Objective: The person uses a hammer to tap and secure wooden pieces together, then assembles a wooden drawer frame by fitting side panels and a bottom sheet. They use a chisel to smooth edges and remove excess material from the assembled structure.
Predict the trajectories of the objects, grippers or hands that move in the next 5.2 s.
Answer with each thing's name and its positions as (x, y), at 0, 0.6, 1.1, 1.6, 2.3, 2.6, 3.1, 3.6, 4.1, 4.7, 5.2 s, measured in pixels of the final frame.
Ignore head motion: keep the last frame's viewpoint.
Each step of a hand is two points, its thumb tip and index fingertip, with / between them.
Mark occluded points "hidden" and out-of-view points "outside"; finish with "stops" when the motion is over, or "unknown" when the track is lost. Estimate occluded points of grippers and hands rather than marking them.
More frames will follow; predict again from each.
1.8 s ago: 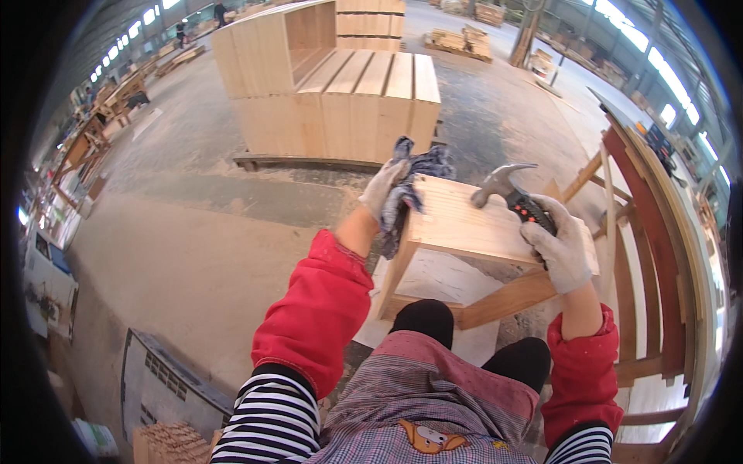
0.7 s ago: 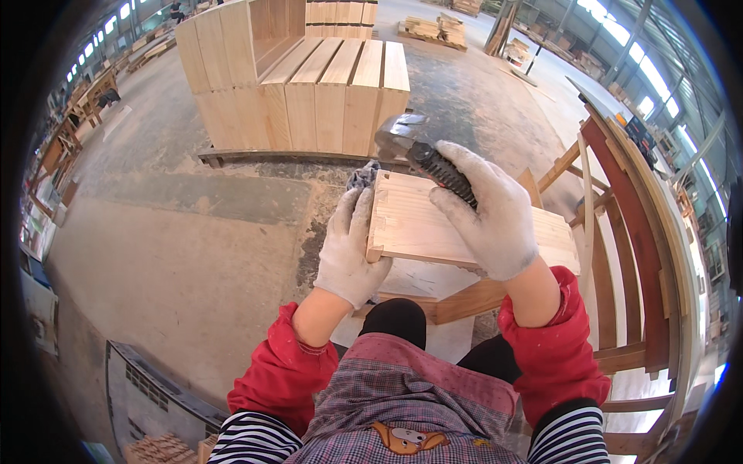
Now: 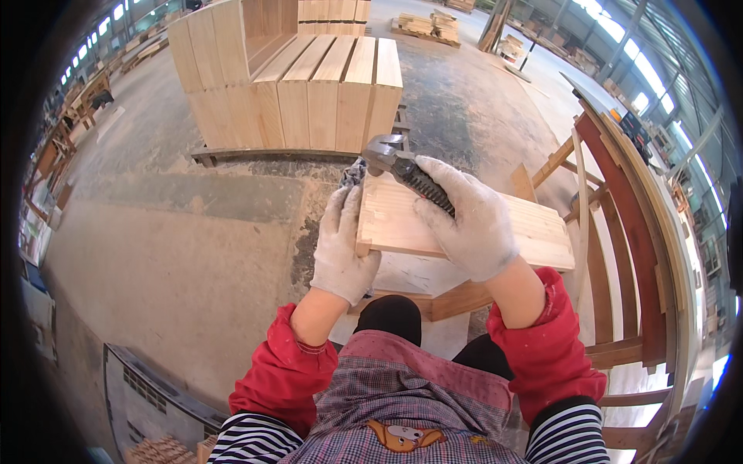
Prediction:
claw hammer with black grip: (409, 173) (409, 169) (422, 163) (420, 163) (433, 168) (430, 172) (410, 188) (444, 152) (413, 182) (442, 167) (412, 207)
right hand: (427, 197)/(430, 156) (427, 195)/(428, 154) (428, 199)/(431, 159) (430, 199)/(435, 157) (438, 212)/(447, 161) (432, 218)/(437, 172) (429, 219)/(430, 176) (445, 201)/(453, 154) (430, 213)/(432, 176) (439, 231)/(443, 178) (433, 241)/(432, 195)

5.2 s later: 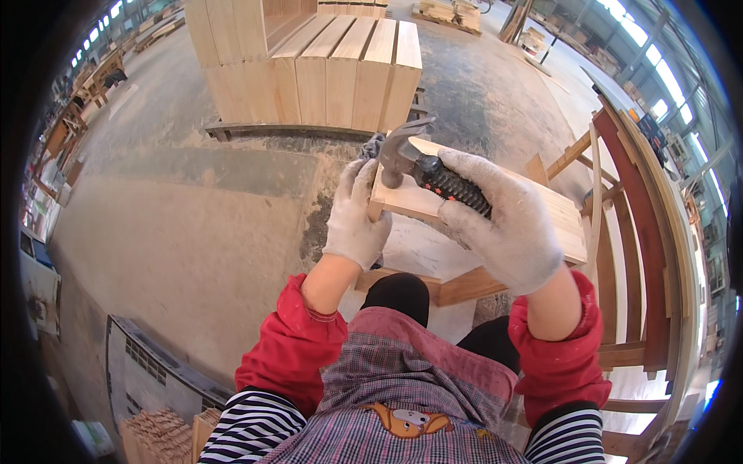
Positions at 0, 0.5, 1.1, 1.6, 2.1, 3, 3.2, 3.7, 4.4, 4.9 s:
claw hammer with black grip: (430, 172) (456, 151) (450, 173) (435, 188) (453, 154) (475, 114) (453, 130) (451, 109) (510, 165) (511, 167)
blue-grey patterned rag: (370, 148) (368, 148) (375, 147) (371, 148) (371, 151) (375, 154) (370, 155) (372, 154) (358, 233) (323, 201)
wooden drawer frame: (453, 220) (450, 217) (459, 219) (458, 218) (454, 217) (459, 220) (457, 220) (457, 220) (470, 224) (457, 223)
left hand: (380, 212)/(369, 163) (378, 211)/(369, 163) (381, 209)/(372, 163) (381, 209)/(372, 164) (377, 210)/(370, 165) (379, 213)/(372, 169) (378, 214)/(370, 170) (379, 213)/(372, 171) (365, 187)/(366, 142) (372, 138)/(375, 127)
right hand: (449, 207)/(450, 161) (472, 205)/(474, 148) (465, 220)/(476, 166) (450, 227)/(451, 182) (466, 191)/(466, 152) (470, 150)/(469, 120) (464, 157)/(463, 132) (460, 131)/(456, 112) (510, 187)/(508, 169) (514, 191)/(508, 172)

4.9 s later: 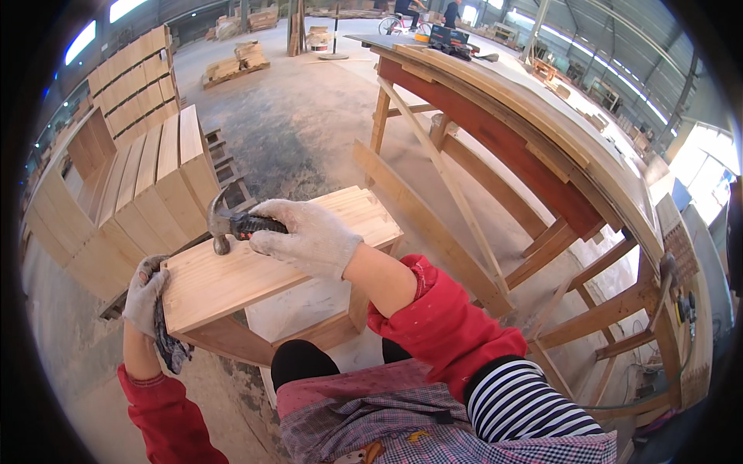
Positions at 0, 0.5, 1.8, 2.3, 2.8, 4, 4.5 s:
claw hammer with black grip: (244, 225) (239, 221) (166, 274) (168, 248) (288, 273) (295, 267) hidden
blue-grey patterned rag: (172, 346) (172, 348) (230, 369) (236, 364) (224, 365) (226, 395) hidden
left hand: (164, 274)/(166, 260) (160, 265)/(162, 258) (202, 321)/(170, 296) (204, 319)/(175, 295) (192, 324)/(176, 304) (197, 363)/(193, 355) (249, 369)/(253, 360)
right hand: (257, 245)/(250, 228) (254, 236)/(250, 224) (182, 283)/(176, 258) (181, 266)/(180, 240) (315, 296)/(304, 260) (321, 297)/(299, 253) (284, 398)/(257, 365)

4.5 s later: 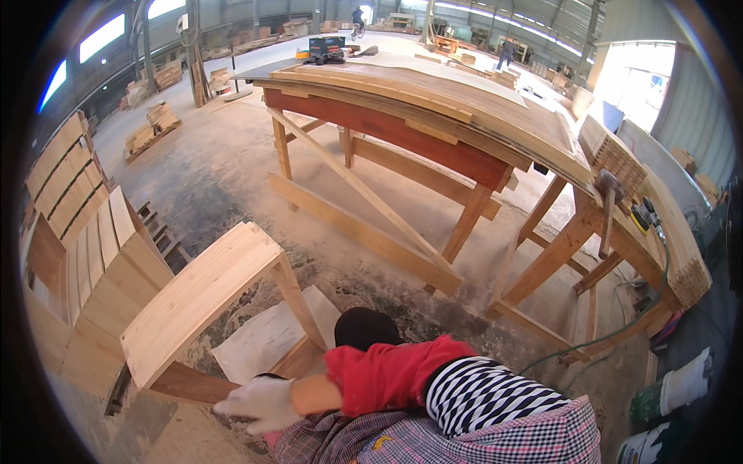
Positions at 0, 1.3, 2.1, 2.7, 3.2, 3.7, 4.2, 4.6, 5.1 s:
wooden drawer frame: (218, 316) (218, 316) (203, 303) (206, 305) (205, 310) (110, 109) (87, 154) (205, 127) (410, 65)
left hand: (216, 412)/(219, 404) outside (185, 293)/(192, 283) (169, 313)/(181, 301) (176, 302)/(188, 304) unknown
right hand: (252, 429)/(221, 406) (308, 350)/(299, 342) (353, 309)/(346, 295) (333, 318)/(327, 315) (376, 332)/(368, 323) (412, 160)/(413, 170) (325, 185)/(350, 196) (460, 91)/(473, 104) (569, 109)/(577, 122)

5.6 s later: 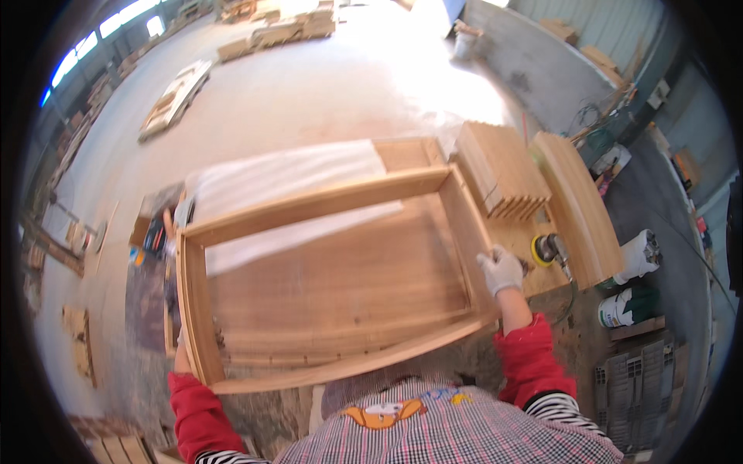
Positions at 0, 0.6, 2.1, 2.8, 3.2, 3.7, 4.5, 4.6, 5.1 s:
wooden drawer frame: (337, 278) (332, 256) (379, 255) (372, 254) (371, 249) (369, 249) (374, 248) (374, 250) (378, 253)
mallet with wooden handle: (520, 268) (520, 268) (520, 268) (514, 236) (464, 197) (463, 193) (467, 192) (451, 199) (491, 240)
left hand: (182, 330)/(200, 324) (216, 272)/(213, 267) (403, 326)/(394, 316) (406, 330)/(405, 318) (409, 330)/(411, 317) (407, 330)/(411, 316) (404, 325)/(407, 314) stops
right hand: (478, 258)/(486, 259) (461, 261)/(475, 255) (511, 326)/(514, 321) (518, 281)/(521, 267) (475, 236)/(481, 220) (479, 237)/(482, 217) (471, 236)/(476, 217) (468, 241)/(469, 220) (510, 283)/(513, 261)

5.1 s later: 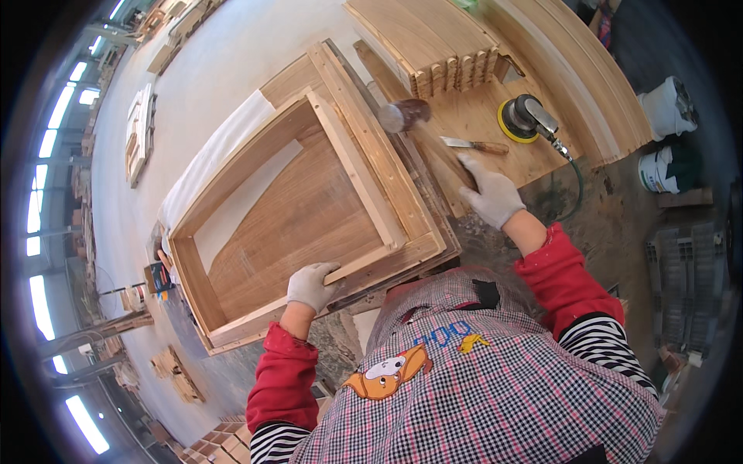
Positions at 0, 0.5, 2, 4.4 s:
wooden drawer frame: (284, 215) (285, 214) (283, 219) (167, 227)
mallet with wooden handle: (425, 135) (457, 144) stops
left hand: (341, 279)/(337, 265) (346, 278)/(341, 267) (220, 325)/(212, 327) unknown
right hand: (464, 190)/(464, 155) (494, 156)/(495, 137) (382, 209)/(387, 174) (372, 205)/(379, 202)

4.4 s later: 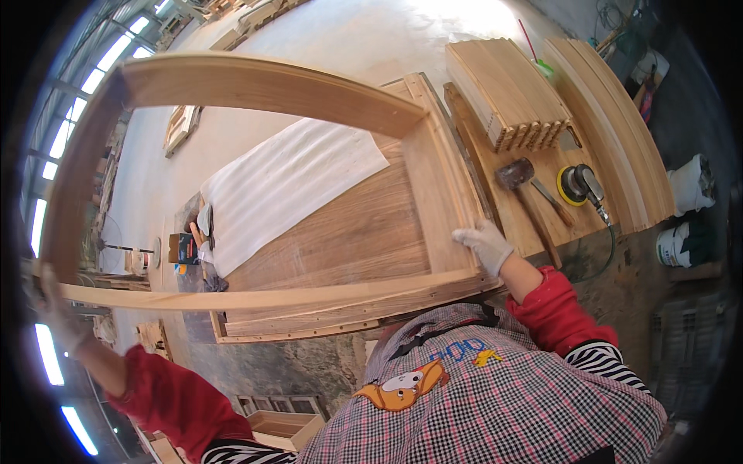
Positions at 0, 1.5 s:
wooden drawer frame: (267, 191) (329, 213)
left hand: (45, 272)/(37, 270) (249, 253)/(241, 235)
right hand: (454, 232)/(455, 232) (447, 186)/(461, 175)

